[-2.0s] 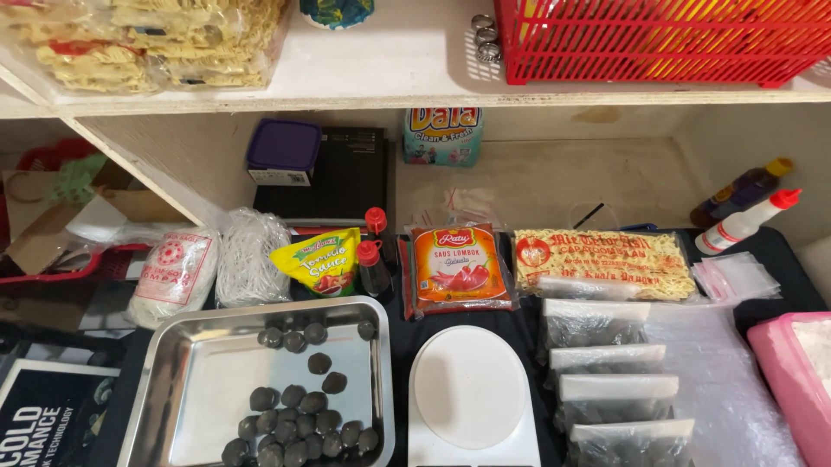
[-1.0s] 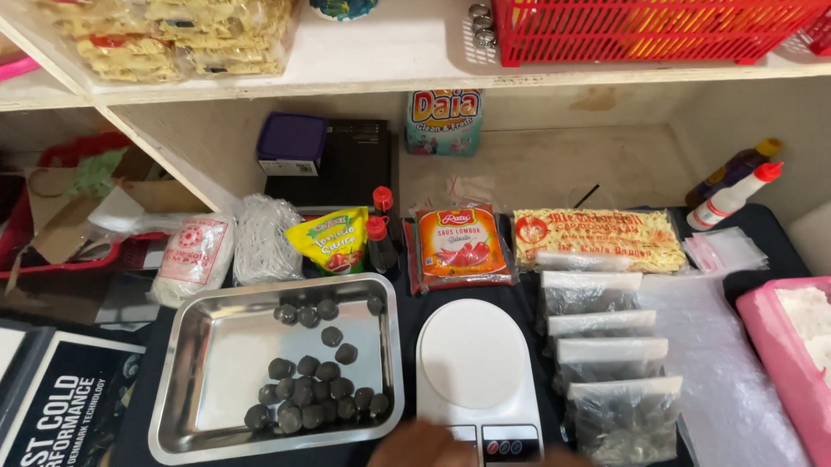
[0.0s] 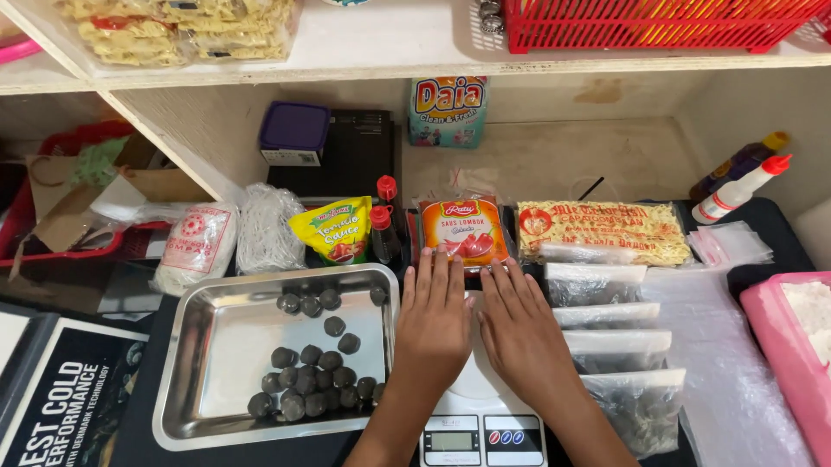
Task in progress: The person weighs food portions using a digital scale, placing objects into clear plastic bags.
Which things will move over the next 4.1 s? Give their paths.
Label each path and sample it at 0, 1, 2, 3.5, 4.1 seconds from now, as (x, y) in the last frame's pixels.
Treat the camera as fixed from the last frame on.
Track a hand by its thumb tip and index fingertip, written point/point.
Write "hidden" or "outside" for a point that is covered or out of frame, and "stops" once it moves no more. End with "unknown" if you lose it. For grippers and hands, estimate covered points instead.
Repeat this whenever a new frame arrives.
clear plastic bag: (708, 344) (708, 344) (716, 349) (499, 319) (497, 318)
left hand: (471, 299)/(459, 257) (476, 306)/(472, 268) (498, 318)/(497, 291) (455, 283)/(485, 276) (454, 282)/(490, 288)
right hand: (481, 316)/(482, 271) (507, 319)/(503, 281) (733, 378)/(728, 374) (438, 403)/(442, 393) (435, 410)/(437, 388)

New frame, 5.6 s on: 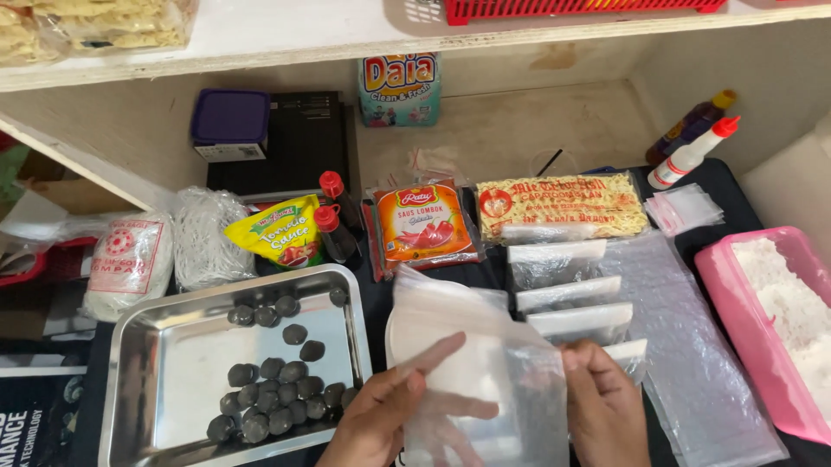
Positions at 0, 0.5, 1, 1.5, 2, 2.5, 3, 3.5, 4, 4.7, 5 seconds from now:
clear plastic bag: (478, 376) (494, 382) (487, 388) (494, 389) (481, 444) (462, 418) (422, 394) (528, 412) (535, 407) (581, 338) (484, 291)
left hand: (417, 376)/(462, 337) (431, 372)/(444, 335) (418, 350)/(434, 329) (417, 363)/(422, 359) (433, 415)/(437, 412) (328, 362)/(331, 346) (494, 454)/(508, 450) (376, 386)/(390, 387) (383, 378)/(395, 383) (445, 396)/(453, 405) (422, 360)/(429, 354)
right hand: (568, 350)/(568, 383) (549, 377)/(526, 341) (549, 400)/(525, 356) (569, 397)/(540, 377) (535, 454)/(516, 433) (605, 409)/(590, 401) outside (682, 383)/(664, 366) (687, 354)/(684, 357) (649, 222)/(671, 260) (571, 270)/(566, 238)

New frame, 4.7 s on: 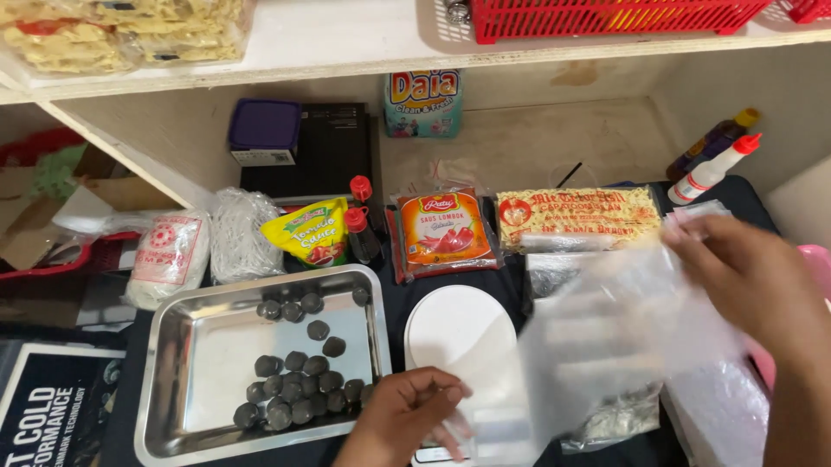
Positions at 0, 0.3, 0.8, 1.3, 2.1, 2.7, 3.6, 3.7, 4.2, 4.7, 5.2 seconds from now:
clear plastic bag: (597, 340) (503, 291) (481, 300) (486, 303) (486, 301) (475, 297) (467, 304) (466, 312) (461, 324) (450, 315) (459, 300)
left hand: (462, 391)/(469, 400) (440, 356)/(446, 352) (450, 386)/(450, 375) (460, 405)/(415, 364) (478, 400)/(474, 397) (434, 385)/(432, 384) (440, 355)/(442, 352) (448, 371)/(443, 354) (450, 385)/(454, 396) (437, 367)/(434, 391) (472, 380)/(433, 374)
right hand: (668, 230)/(690, 267) (589, 271)/(585, 240) (493, 415)/(487, 390) (514, 412)/(506, 398) (504, 406)/(508, 406) (531, 378)/(536, 374) (536, 388)/(529, 402) (541, 387)/(535, 399) (544, 378)/(529, 386) (521, 354)/(515, 379) (511, 372)/(517, 352)

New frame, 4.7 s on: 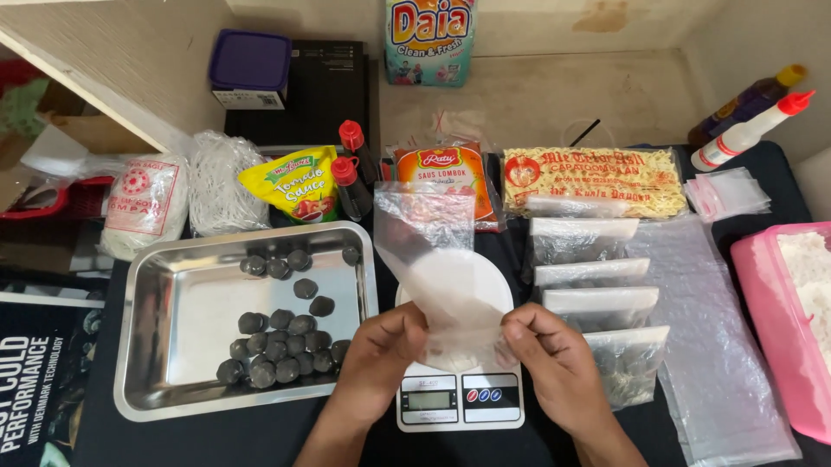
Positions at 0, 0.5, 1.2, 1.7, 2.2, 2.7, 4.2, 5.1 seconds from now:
clear plastic bag: (441, 279) (452, 263) (446, 247) (450, 254) (451, 257) (451, 255) (446, 257) (471, 262)
left hand: (423, 333)/(421, 358) (461, 349)/(420, 340) (427, 298)/(413, 312) (432, 299)/(424, 308) (427, 301)/(418, 310) (412, 298)/(415, 292) (409, 317)/(410, 292) (421, 309)/(403, 320)
right hand: (515, 323)/(507, 349) (503, 341)/(512, 321) (514, 300)/(522, 288) (502, 301)/(513, 315) (506, 302)/(523, 316) (503, 296)/(516, 298) (486, 313)/(501, 289) (506, 313)/(533, 317)

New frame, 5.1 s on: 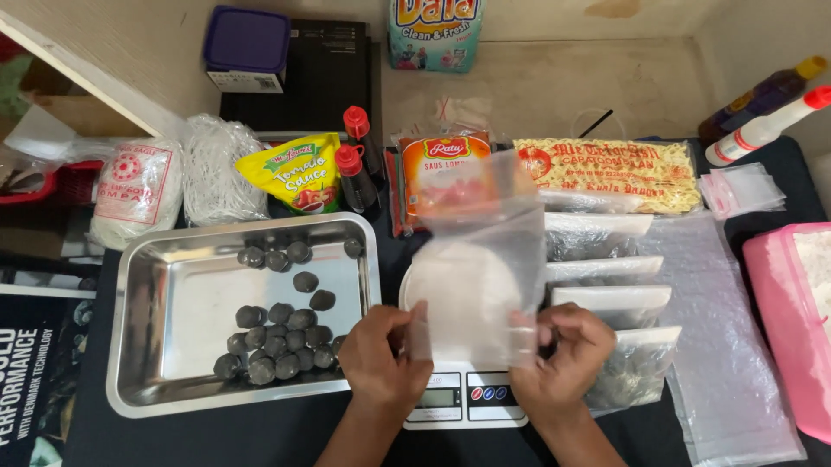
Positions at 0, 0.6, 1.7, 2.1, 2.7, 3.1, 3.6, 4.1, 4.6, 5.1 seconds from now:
clear plastic bag: (478, 259) (476, 252) (466, 236) (451, 250) (474, 298) (481, 320) (481, 317) (479, 340) (475, 341) (472, 326)
left hand: (424, 308)/(406, 319) (423, 317)/(412, 308) (406, 290)/(391, 289) (399, 297)/(401, 289) (450, 366)/(450, 354) (443, 357)/(437, 387) (466, 373)/(457, 392) (451, 392)/(451, 386) (448, 390)/(457, 364) (456, 382)/(448, 387)
right hand: (512, 313)/(541, 318) (500, 327)/(515, 296) (502, 305)/(510, 300) (467, 340)/(465, 336) (530, 346)/(518, 338) (545, 351)/(539, 369) (557, 354)/(555, 383) (556, 357)/(546, 380) (542, 366)/(534, 387) (512, 376)/(521, 392)

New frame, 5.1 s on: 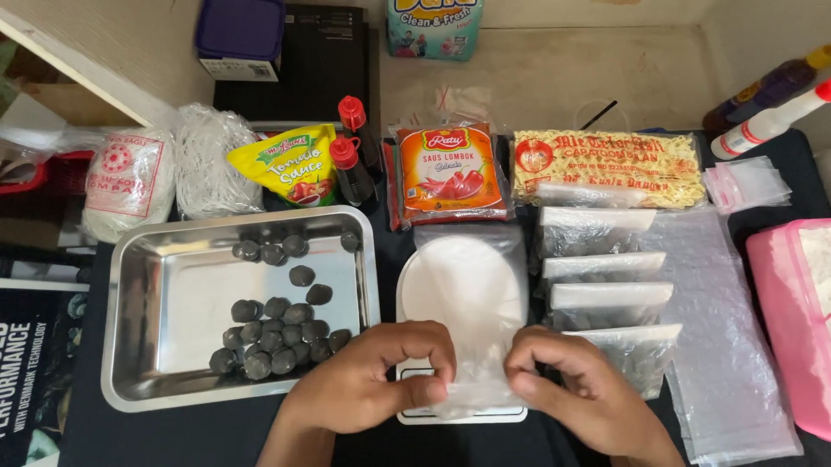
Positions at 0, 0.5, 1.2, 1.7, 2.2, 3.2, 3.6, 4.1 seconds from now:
clear plastic bag: (470, 324) (461, 324) (464, 297) (454, 285) (466, 230) (456, 237) stops
left hand: (453, 382)/(445, 386) (447, 394)/(432, 394) (430, 336)/(452, 307) (415, 328)/(421, 284) (413, 327)/(411, 271) (409, 327)/(415, 274) (439, 317)/(419, 281) (417, 308)/(401, 294)
right hand: (510, 375)/(519, 391) (521, 385)/(519, 379) (518, 324)/(517, 316) (505, 324)/(511, 285) (495, 304)/(534, 255) (483, 301)/(533, 282) (512, 300)/(524, 304) (504, 311)/(521, 308)

